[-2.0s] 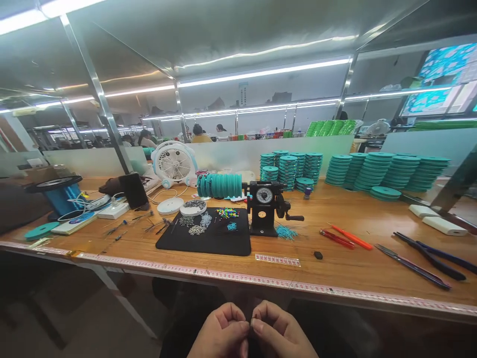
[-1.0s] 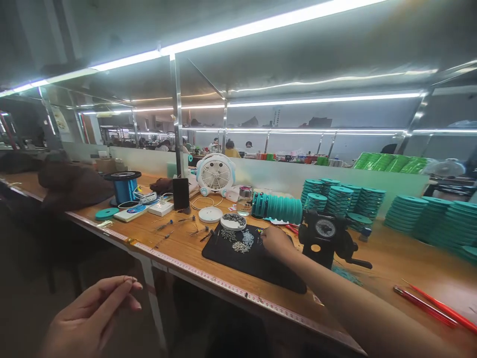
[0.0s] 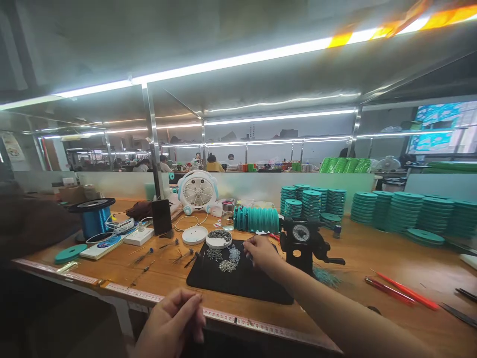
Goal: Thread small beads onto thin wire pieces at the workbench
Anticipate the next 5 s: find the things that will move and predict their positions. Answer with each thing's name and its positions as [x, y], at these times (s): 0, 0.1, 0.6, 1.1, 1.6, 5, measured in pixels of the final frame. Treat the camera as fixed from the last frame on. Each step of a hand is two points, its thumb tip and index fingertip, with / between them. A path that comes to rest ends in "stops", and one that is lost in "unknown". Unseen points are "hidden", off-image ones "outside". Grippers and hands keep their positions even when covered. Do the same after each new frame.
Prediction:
left hand: [201, 293]/[199, 314] [226, 261]/[222, 275] [265, 246]/[261, 255] [254, 203]/[253, 210] [257, 211]/[255, 219] outside
right hand: [243, 240]/[244, 245] [251, 234]/[249, 243] [265, 238]/[262, 242] [249, 206]/[253, 204] [249, 206]/[250, 203] outside

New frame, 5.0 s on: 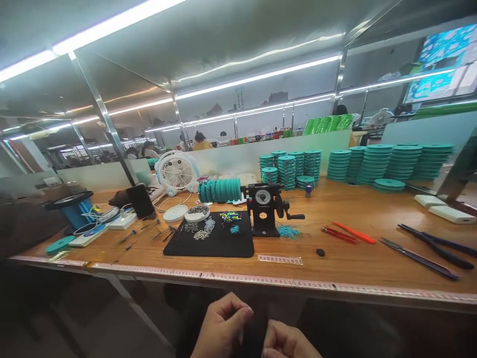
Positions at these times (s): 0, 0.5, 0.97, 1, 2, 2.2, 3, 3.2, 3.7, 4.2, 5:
small dark wire-holding piece: hidden hidden [155, 220] [155, 223] [251, 312] [249, 311] [237, 303] [236, 302] [239, 303] stops
left hand: [248, 302]/[242, 319] [176, 223]/[171, 225] [164, 223]/[163, 224] [164, 224]/[164, 224] [261, 316]/[256, 325] [259, 316]/[256, 329] [248, 303]/[243, 321] [248, 304]/[243, 321] [253, 305]/[246, 321] stops

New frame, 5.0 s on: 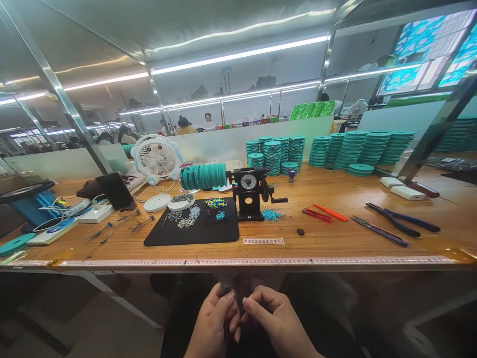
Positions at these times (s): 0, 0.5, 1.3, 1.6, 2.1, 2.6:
small dark wire-holding piece: [225, 290] [230, 299] [232, 300] [228, 295] [221, 294] [220, 293]
left hand: [238, 289]/[230, 303] [246, 300]/[244, 309] [245, 301]/[239, 314] [239, 299]/[235, 312] [231, 296]/[225, 311] [230, 291]/[227, 310]
right hand: [244, 297]/[251, 316] [241, 304]/[237, 313] [239, 296]/[243, 309] [241, 296]/[245, 311] [251, 343]/[253, 342] [245, 305]/[247, 314]

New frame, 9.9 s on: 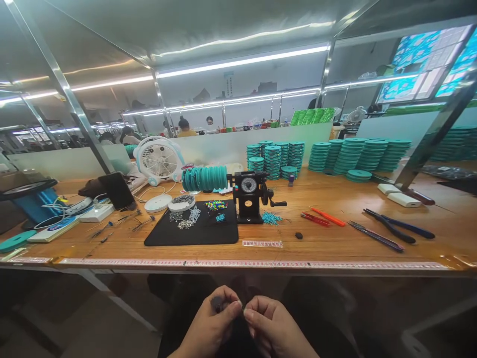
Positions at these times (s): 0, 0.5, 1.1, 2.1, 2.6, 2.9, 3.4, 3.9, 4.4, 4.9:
left hand: [241, 300]/[235, 309] [242, 311]/[236, 324] [239, 304]/[237, 316] [237, 303]/[236, 318] [238, 302]/[234, 316] [239, 303]/[235, 318] [238, 303]/[234, 318] [242, 306]/[238, 319] [235, 301]/[234, 313] [237, 302]/[234, 318]
right hand: [248, 306]/[252, 322] [241, 314]/[243, 327] [245, 315]/[250, 329] [242, 311]/[249, 327] [243, 312]/[250, 328] [243, 313]/[250, 327] [244, 312]/[250, 327] [239, 304]/[241, 324] [243, 309]/[243, 318] [245, 304]/[249, 322]

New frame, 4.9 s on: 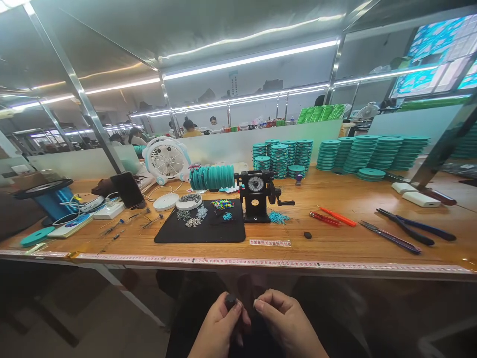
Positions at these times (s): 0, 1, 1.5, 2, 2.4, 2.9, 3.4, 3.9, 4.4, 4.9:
small dark wire-holding piece: [230, 301] [229, 293] [229, 294] [230, 296] [236, 309] [233, 303] [236, 302] [233, 295] [228, 291] [226, 285]
left hand: [245, 298]/[243, 313] [242, 297]/[236, 310] [240, 296]/[235, 309] [237, 297]/[236, 310] [237, 308]/[239, 318] [245, 306]/[244, 319] [243, 306]/[240, 314] [244, 299]/[240, 307] [237, 295]/[232, 307] [235, 293]/[223, 308]
right hand: [254, 300]/[258, 318] [249, 310]/[247, 326] [247, 308]/[246, 322] [249, 312]/[248, 316] [248, 308]/[247, 317] [243, 311]/[242, 321] [245, 327]/[256, 334] [248, 296]/[249, 310] [256, 303]/[253, 309] [257, 304]/[256, 308]

